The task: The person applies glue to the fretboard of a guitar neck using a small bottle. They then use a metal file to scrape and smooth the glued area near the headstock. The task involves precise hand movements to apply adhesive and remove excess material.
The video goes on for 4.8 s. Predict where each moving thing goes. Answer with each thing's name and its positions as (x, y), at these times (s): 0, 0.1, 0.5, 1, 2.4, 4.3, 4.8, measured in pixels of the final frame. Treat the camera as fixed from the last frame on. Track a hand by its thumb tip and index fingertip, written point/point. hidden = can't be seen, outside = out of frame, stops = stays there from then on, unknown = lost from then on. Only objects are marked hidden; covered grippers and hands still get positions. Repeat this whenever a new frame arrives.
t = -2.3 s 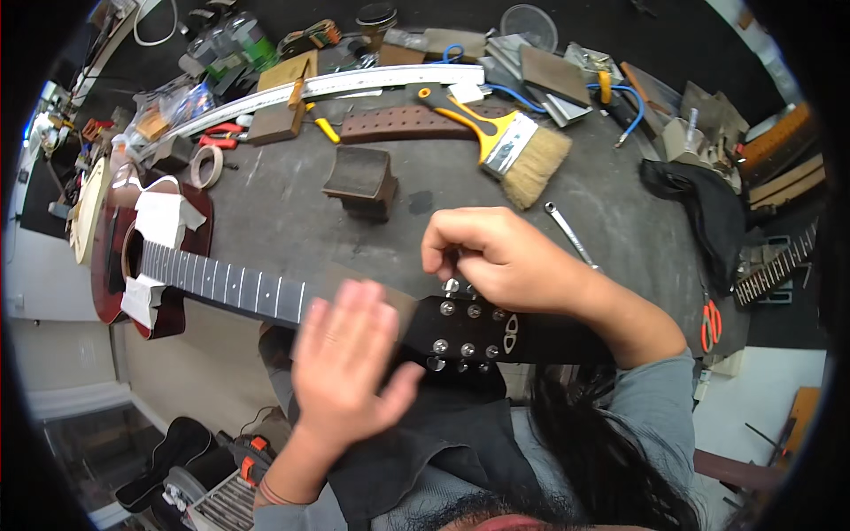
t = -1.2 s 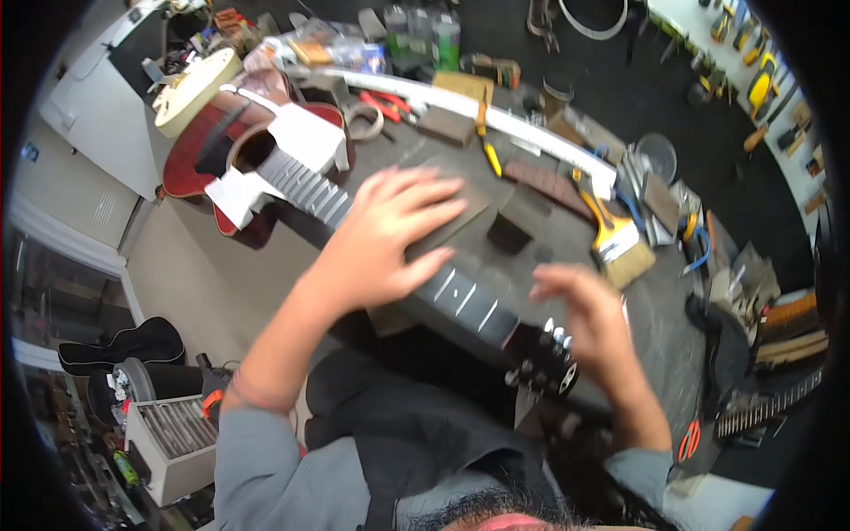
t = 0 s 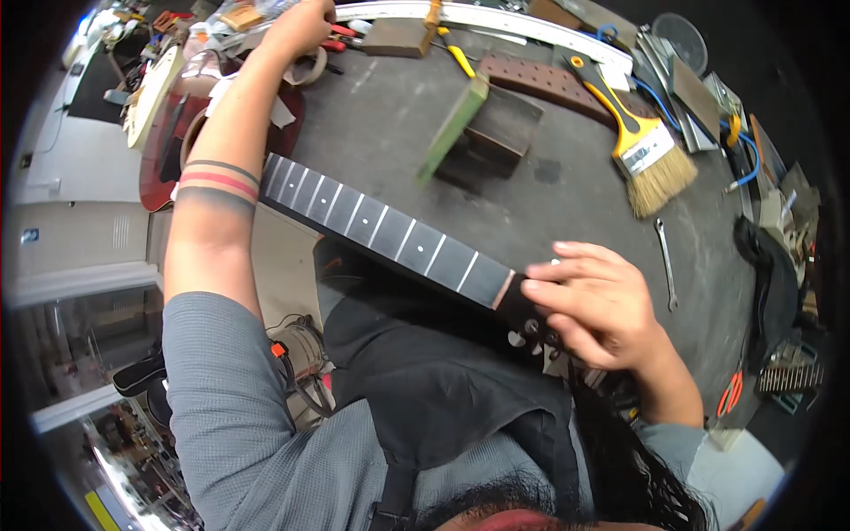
small white glue bottle with blue tip: hidden hidden (358, 24) (322, 14) (407, 257) (424, 267) (424, 268)
left hand: (326, 26)/(325, 21) (314, 24)/(323, 18) (348, 32)/(366, 19) (321, 26)/(326, 3) (413, 284)/(401, 231) (426, 290)/(426, 243) (427, 291)/(427, 245)
right hand: (549, 316)/(530, 289) (576, 284)/(557, 258) (593, 252)/(563, 226) (586, 250)/(556, 225) (586, 238)/(560, 220) (587, 245)/(557, 228) (586, 245)/(557, 229)

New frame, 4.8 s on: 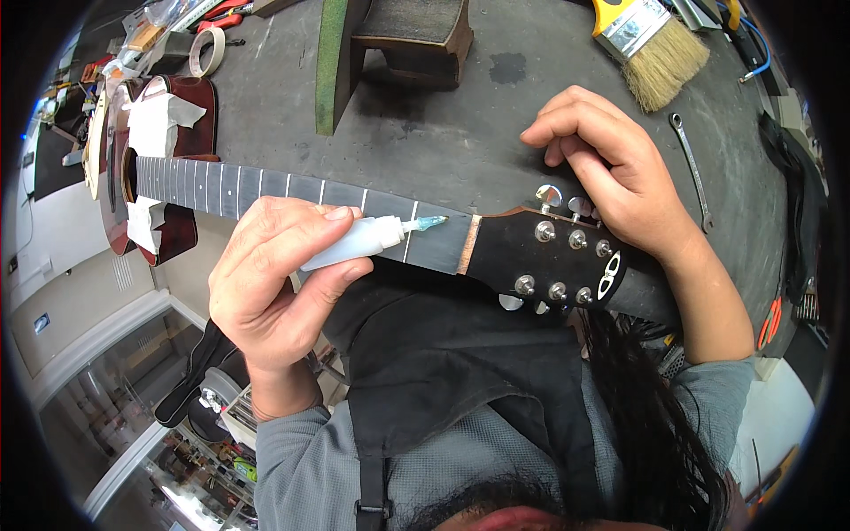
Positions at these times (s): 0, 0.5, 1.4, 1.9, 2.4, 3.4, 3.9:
small white glue bottle with blue tip: (356, 240) (358, 239) (166, 191) (163, 190) (153, 207) (141, 209) (154, 204)
flat sanding block with green edge: (336, 57) (336, 57) (336, 57) (336, 57) (365, 63) outside outside
curved wooden neck rest: (414, 37) (414, 37) (414, 37) (414, 37) outside outside outside
yellow-handled paintbrush: (632, 24) (632, 24) (632, 24) (632, 24) (632, 24) (632, 24) outside
left hand: (373, 266)/(344, 211) (372, 267)/(345, 212) (147, 216)/(158, 167) (149, 203)/(159, 166) (137, 223)/(143, 190) (129, 224)/(134, 181) (141, 220)/(144, 179)

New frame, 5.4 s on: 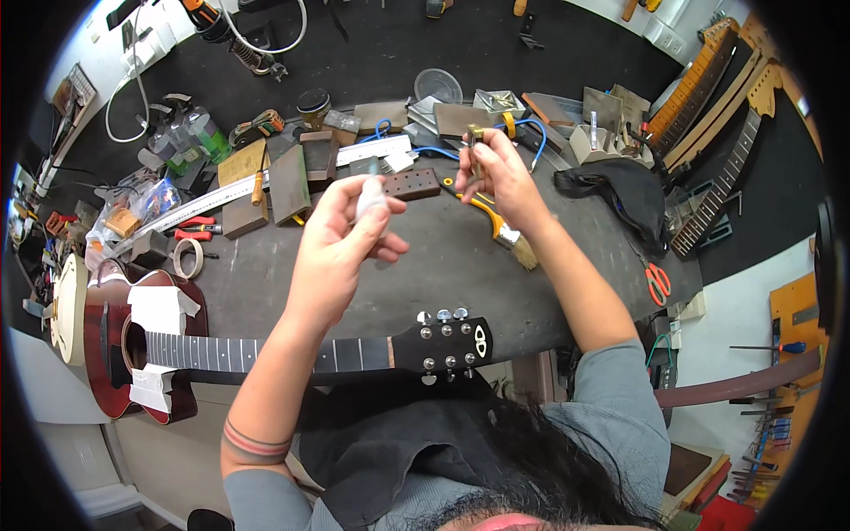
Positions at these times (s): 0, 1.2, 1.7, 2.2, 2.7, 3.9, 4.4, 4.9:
small white glue bottle with blue tip: (372, 198) (485, 183) (484, 184) (484, 184) (484, 183) (485, 182) (484, 182) (475, 181)
brass lighter: (475, 149) (523, 173) (522, 174) (520, 174) (519, 174) (517, 175) (517, 175) (512, 170)
left hand: (381, 204)/(382, 183) (500, 193)/(489, 180) (499, 194)/(488, 182) (498, 194)/(487, 182) (498, 194)/(487, 181) (498, 194)/(487, 180) (497, 195)/(487, 181) (489, 192)/(480, 180)
right hand: (476, 142)/(464, 139) (525, 175)/(511, 170) (526, 174)/(510, 170) (523, 175)/(510, 171) (523, 174)/(508, 171) (520, 176)/(508, 172) (519, 176)/(508, 172) (513, 176)/(509, 164)

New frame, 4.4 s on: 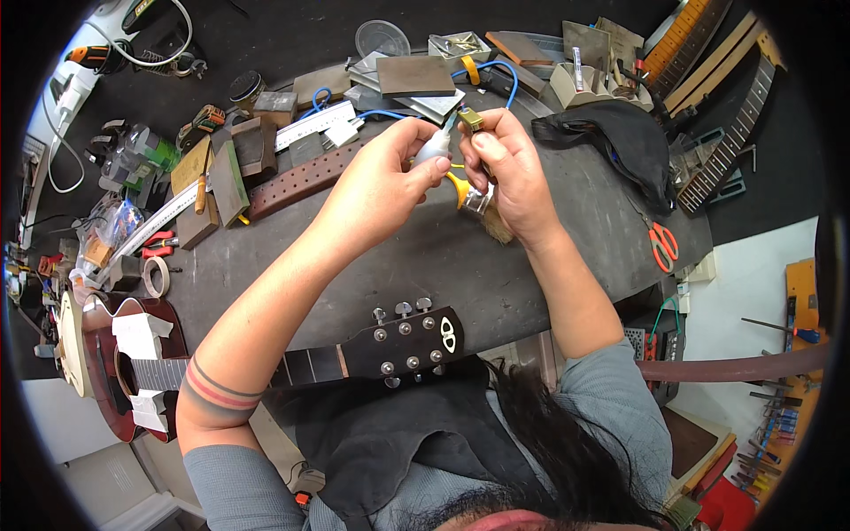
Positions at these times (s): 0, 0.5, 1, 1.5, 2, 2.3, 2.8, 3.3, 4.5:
small white glue bottle with blue tip: (434, 146) (423, 147) (410, 146) (389, 136) (374, 125) (372, 120) (367, 112) (370, 111) (271, 222)
yellow-handled paintbrush: (474, 198) (474, 198) (474, 198) (474, 198) (474, 198) (474, 198) (474, 198) (474, 198) (433, 169)
brass lighter: (475, 133) (469, 127) (461, 123) (450, 131) (455, 141) (453, 143) (454, 142) (453, 143) (444, 164)
left hand: (451, 161)/(440, 144) (440, 158)/(432, 143) (424, 153)/(418, 142) (403, 141)/(398, 130) (392, 127)/(384, 117) unknown
right hand: (478, 135)/(464, 130) (470, 135)/(466, 120) (456, 139)/(463, 114) (447, 148)/(460, 126) (460, 146)/(464, 124) (461, 147)/(466, 128) (457, 153)/(461, 135) (455, 155)/(458, 138) (436, 172)/(433, 153)

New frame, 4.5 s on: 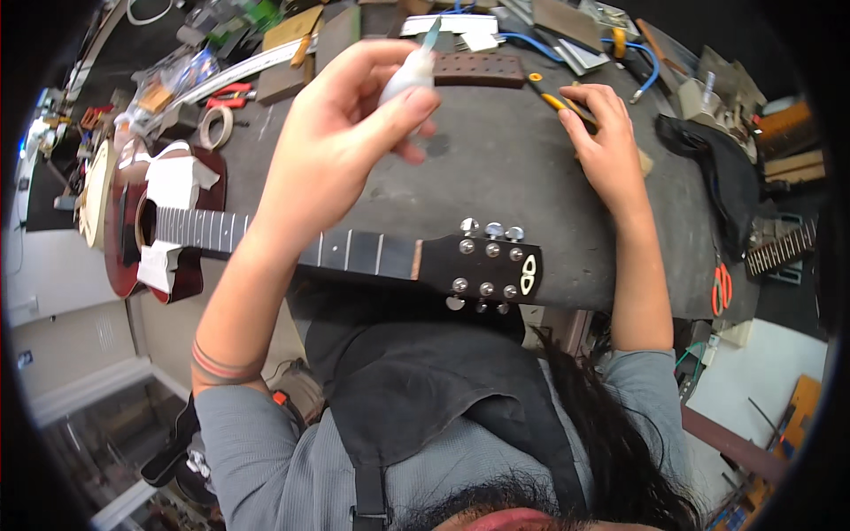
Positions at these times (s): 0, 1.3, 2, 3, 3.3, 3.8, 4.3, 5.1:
small white glue bottle with blue tip: (409, 77) (345, 285) (347, 284) (345, 283) (345, 283) (345, 283) (346, 283) (252, 243)
yellow-handled paintbrush: (563, 110) (596, 147) stops
dark red acoustic guitar: (231, 232) (231, 232) (231, 232) (231, 232) (231, 232) (231, 232) (231, 232) (301, 227)
left hand: (430, 97)/(425, 60) (362, 293)/(338, 257) (362, 294)/(338, 256) (360, 293)/(336, 255) (360, 293)/(336, 255) (359, 294)/(337, 254) (361, 293)/(336, 255) (250, 261)/(232, 223)
right hand: (565, 113)/(567, 96) (466, 219)/(458, 214) (466, 219)/(458, 215) (466, 219)/(459, 216) (466, 218)/(459, 215) (466, 219)/(459, 216) (466, 219)/(459, 216) (413, 235)/(415, 239)

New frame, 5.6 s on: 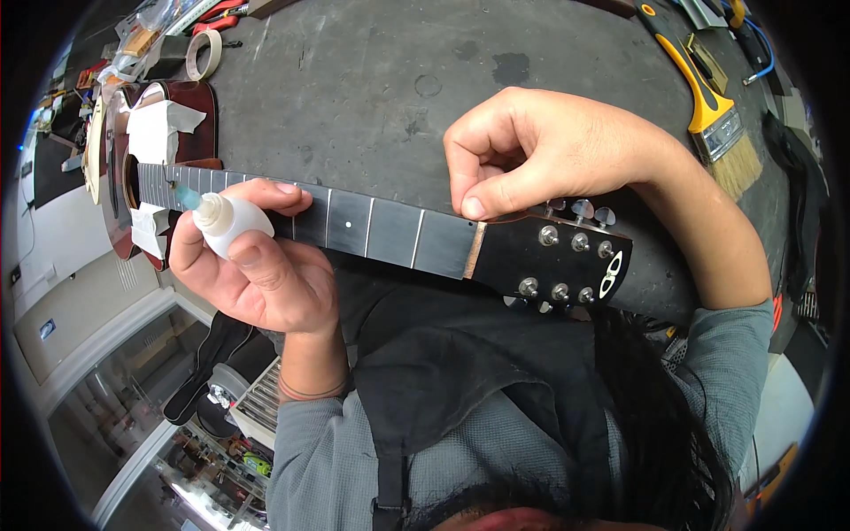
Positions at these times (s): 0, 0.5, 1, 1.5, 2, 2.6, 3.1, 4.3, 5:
small white glue bottle with blue tip: (231, 222) (239, 191) (241, 182) (236, 189) (235, 186) (237, 201) (332, 279) (362, 275) (365, 273)
dark red acoustic guitar: (286, 219) (309, 209) (310, 209) (311, 207) (312, 208) (307, 217) (249, 201) stops
left hand: (222, 252)/(198, 195) (237, 198)/(205, 178) (248, 186)/(211, 172) (238, 189)/(207, 179) (236, 188)/(204, 174) (237, 216)/(204, 182) (376, 293)/(303, 250) (396, 280)/(352, 248) (392, 277)/(351, 242)
right hand: (472, 216)/(473, 213) (470, 216)/(480, 213) (471, 215)/(475, 212) (470, 215)/(471, 212) (466, 212)/(463, 211) (472, 198)/(466, 198) (469, 162)/(468, 167) stops

